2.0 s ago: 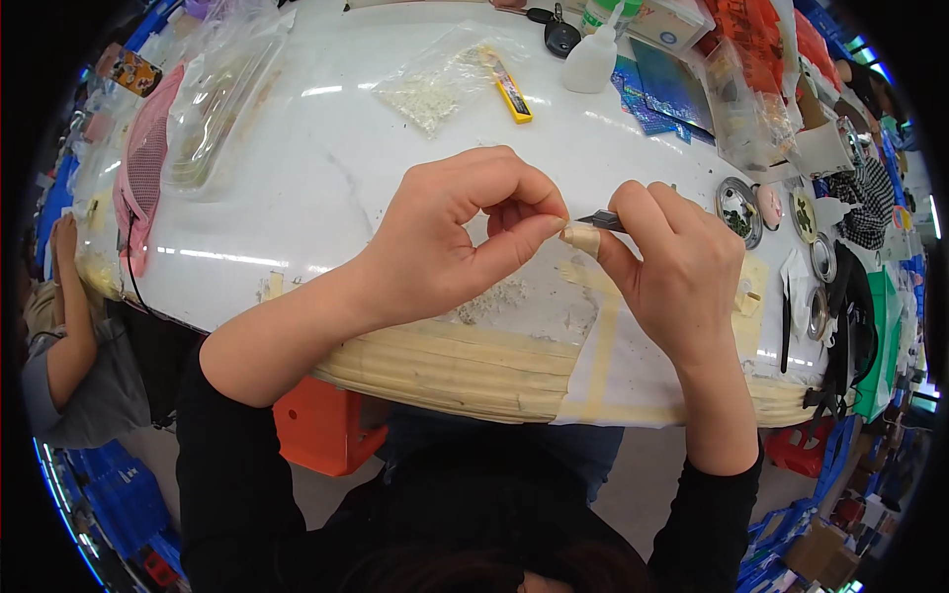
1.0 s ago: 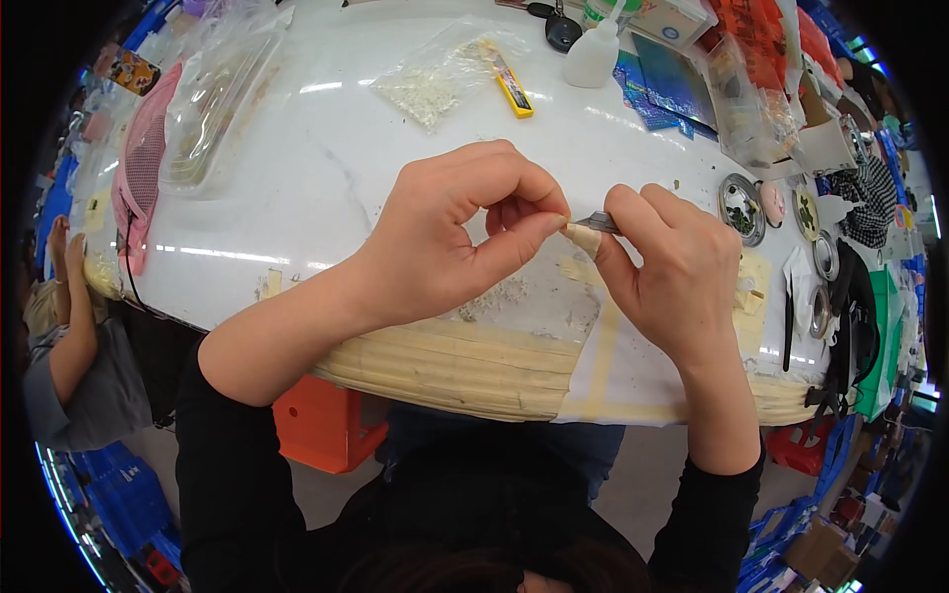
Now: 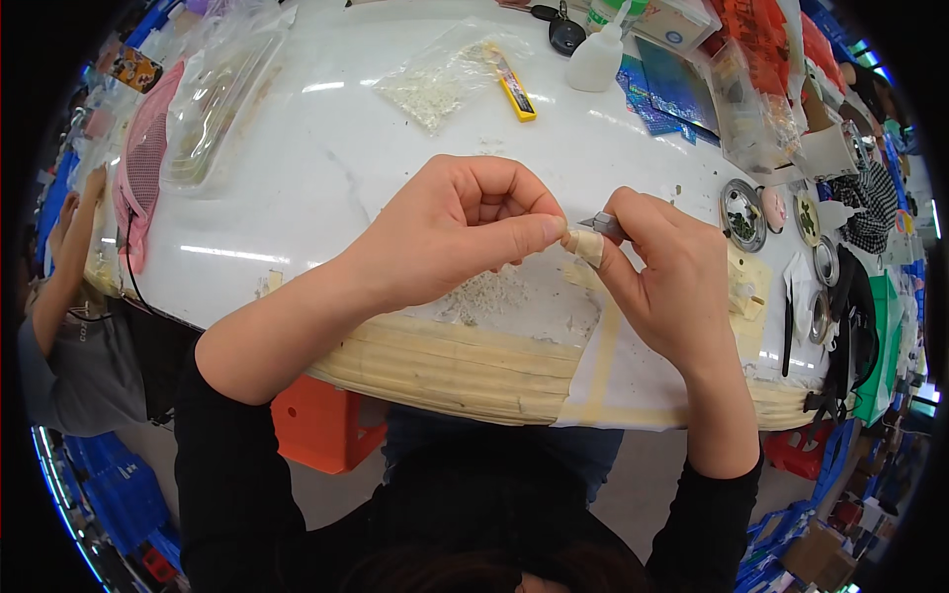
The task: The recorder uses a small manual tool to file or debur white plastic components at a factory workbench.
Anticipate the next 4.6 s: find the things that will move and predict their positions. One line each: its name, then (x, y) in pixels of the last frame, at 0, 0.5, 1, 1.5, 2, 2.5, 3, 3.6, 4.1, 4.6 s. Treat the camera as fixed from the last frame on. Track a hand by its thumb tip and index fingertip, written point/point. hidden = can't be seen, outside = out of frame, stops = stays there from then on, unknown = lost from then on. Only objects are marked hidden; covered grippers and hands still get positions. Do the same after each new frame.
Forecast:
small metal blade: (603, 225) (601, 228) (603, 227) (601, 229) (603, 226) (600, 229) (601, 229) (623, 223) (608, 225) (601, 238)
tiny white plastic component: (566, 227) (569, 227) (571, 229) (571, 230) (570, 230) (568, 230) (558, 209) (560, 227) (569, 232) (573, 242)
right hand: (583, 245)/(617, 236) (575, 238)/(623, 246) (587, 244)/(617, 243) (591, 244)/(615, 242) (586, 240)/(617, 231) (590, 243)/(615, 239) (577, 246)/(616, 240) (582, 245)/(595, 222) (565, 260)/(607, 249) (559, 261)/(607, 259)

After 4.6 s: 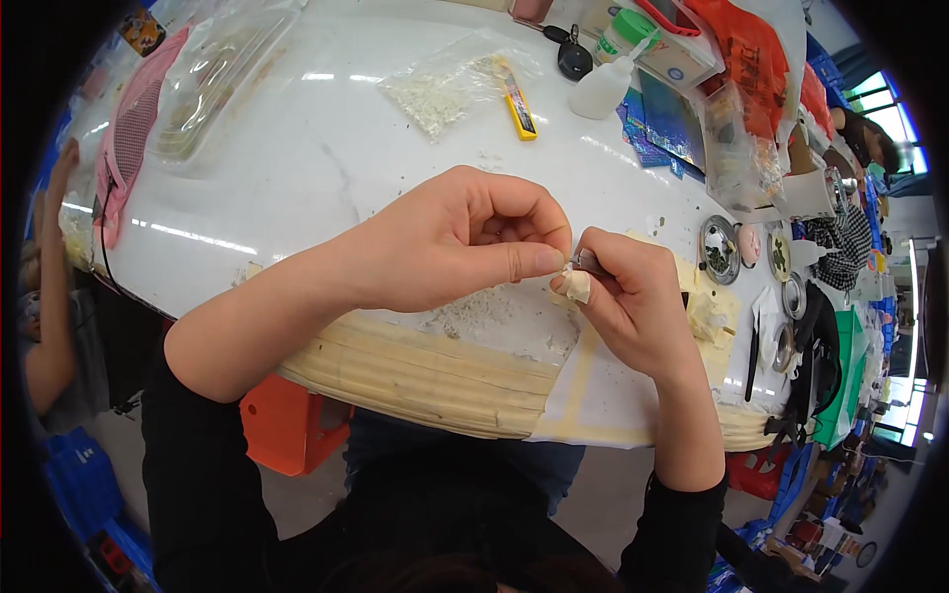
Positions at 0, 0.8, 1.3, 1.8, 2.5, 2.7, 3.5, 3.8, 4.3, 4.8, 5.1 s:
tiny white plastic component: (568, 265) (563, 267) (563, 268) (564, 273) (563, 263) (560, 244) (565, 256) stops
left hand: (559, 267)/(558, 268) (541, 268)/(549, 267) (541, 268)/(549, 267) (541, 273)/(546, 272) (543, 268)/(539, 264) (543, 253)/(531, 254) (534, 251)/(543, 251) stops
right hand: (547, 282)/(591, 283) (556, 282)/(595, 280) (554, 283)/(595, 282) (554, 286)/(592, 283) (558, 280)/(601, 277) (558, 281)/(605, 275) (570, 266)/(606, 264) (573, 267)/(605, 268) (575, 264)/(607, 257) (576, 264)/(603, 259) (584, 261)/(612, 262)

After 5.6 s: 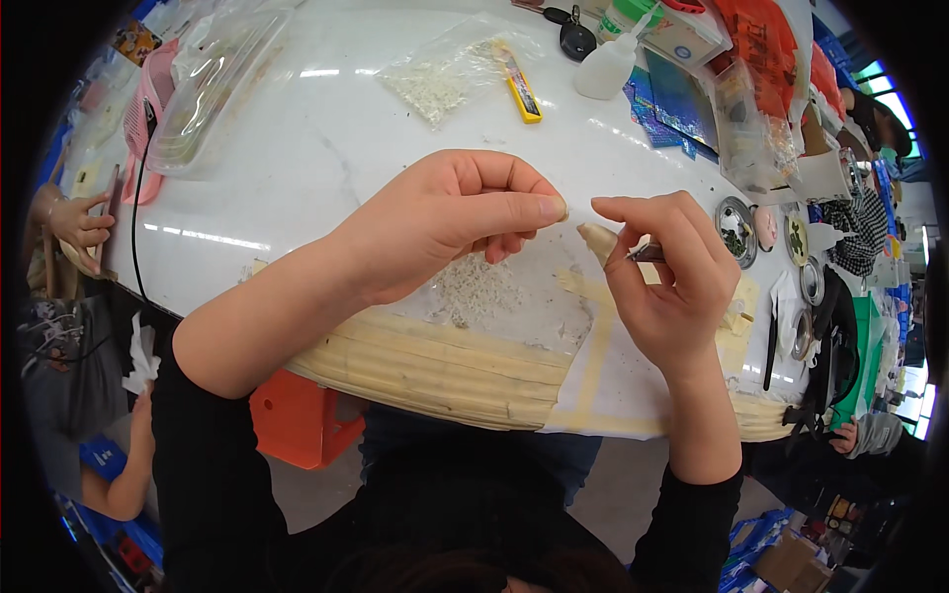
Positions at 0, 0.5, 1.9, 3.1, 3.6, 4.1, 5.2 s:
small metal blade: (648, 254) (627, 276) (636, 269) (608, 238) (600, 238) (602, 244) (621, 228)
tiny white plastic component: (565, 215) (567, 212) (577, 228) (575, 241) (573, 240) (573, 245) (500, 134)
left hand: (559, 206)/(548, 224) (562, 218)/(558, 229) (545, 236)/(559, 228) (530, 230)/(568, 230) (529, 231)/(569, 227) (529, 235)/(569, 231) (487, 142)/(483, 138)
right hand: (620, 238)/(603, 205) (601, 250)/(581, 208) (598, 252)/(596, 237) (575, 244)/(631, 248) (579, 248)/(622, 249) (599, 250)/(622, 252) (581, 236)/(633, 239)

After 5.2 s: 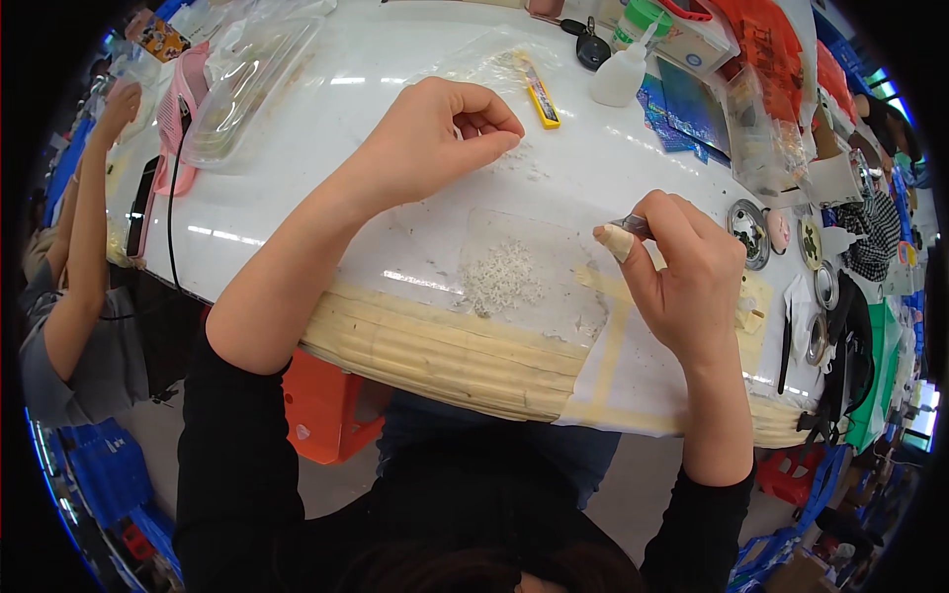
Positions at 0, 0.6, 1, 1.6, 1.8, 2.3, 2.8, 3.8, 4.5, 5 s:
small metal blade: (633, 225) (627, 227) (623, 229) (607, 249) (618, 252) (623, 247) (642, 248) (639, 218) (616, 230) (612, 233)
tiny white plastic component: hidden hidden (534, 243) (574, 239) (574, 231) (576, 228) (585, 225) (575, 204) (587, 223) (587, 227)
left hand: (510, 146)/(506, 143) (498, 165)/(490, 157) (524, 244)/(517, 232) (575, 235)/(559, 248) (571, 222)/(557, 238) (574, 216)/(559, 235) (580, 217)/(577, 226) (563, 211)/(560, 208) (561, 229)/(570, 217) (562, 233)/(573, 219)
right hand: (596, 233)/(645, 236) (591, 236)/(639, 240) (595, 239)/(637, 237) (587, 260)/(590, 242) (592, 262)/(588, 239) (597, 254)/(592, 231) (610, 250)/(601, 232) (599, 242)/(620, 217) (591, 237)/(631, 246) (598, 239)/(629, 247)

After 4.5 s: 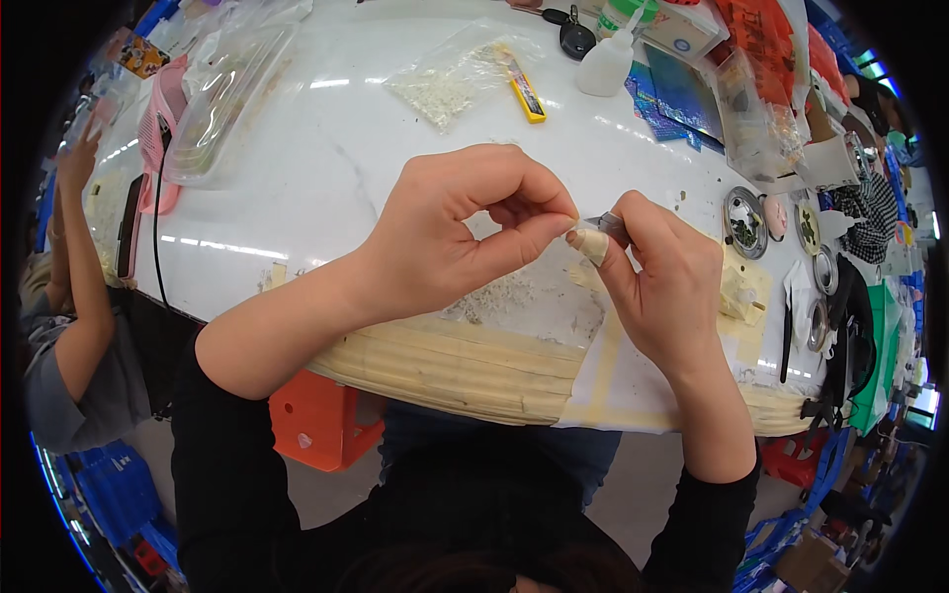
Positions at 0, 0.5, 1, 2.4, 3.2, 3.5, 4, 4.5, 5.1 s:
small metal blade: (608, 225) (604, 228) (604, 228) (605, 239) (642, 210) (602, 217) (649, 240) (590, 220) (585, 226)
tiny white plastic component: (577, 221) (577, 225) hidden (575, 240) (564, 209) (566, 205) (574, 221) (568, 205) (568, 208)
right hand: (582, 234)/(625, 242) (590, 235)/(623, 243) (595, 234)/(625, 240) (609, 245)/(634, 240) (614, 219)/(610, 198) (603, 233)/(579, 187) (590, 252)/(582, 216) (598, 238)/(573, 179) (609, 260)/(565, 180)

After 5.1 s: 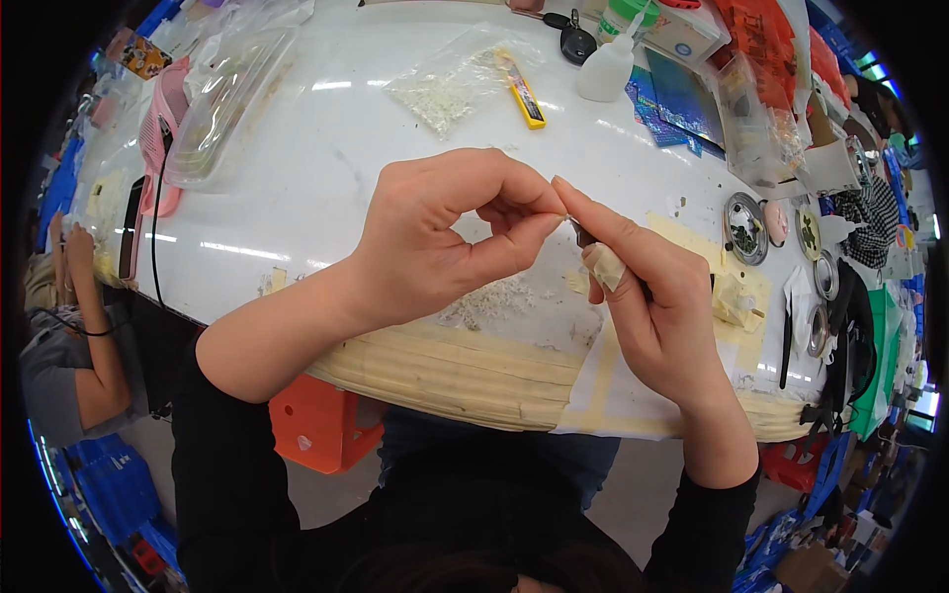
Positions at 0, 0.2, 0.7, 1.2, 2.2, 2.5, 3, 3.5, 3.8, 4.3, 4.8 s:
small metal blade: (583, 234) (581, 236) (581, 238) (584, 242) (586, 243) (583, 243) (584, 243) (660, 239) (648, 247) (596, 226) (646, 247)
left hand: (536, 224)/(545, 211) (537, 225)/(547, 211) (536, 227)/(546, 212) (537, 230)/(547, 215) (531, 232)/(545, 219) (528, 227)/(546, 215) (526, 226)/(548, 217) (544, 189)/(547, 208) (551, 204)/(554, 226) (544, 220)/(541, 220) (540, 203)/(540, 218)
right hand: (607, 268)/(563, 188) (606, 271)/(563, 190) (609, 272)/(561, 191) (616, 271)/(556, 196) (618, 268)/(555, 198) (612, 268)/(552, 197) (612, 266)/(554, 196) (616, 245)/(607, 200) (602, 248)/(598, 208) (591, 252)/(575, 189) (597, 255)/(589, 201)

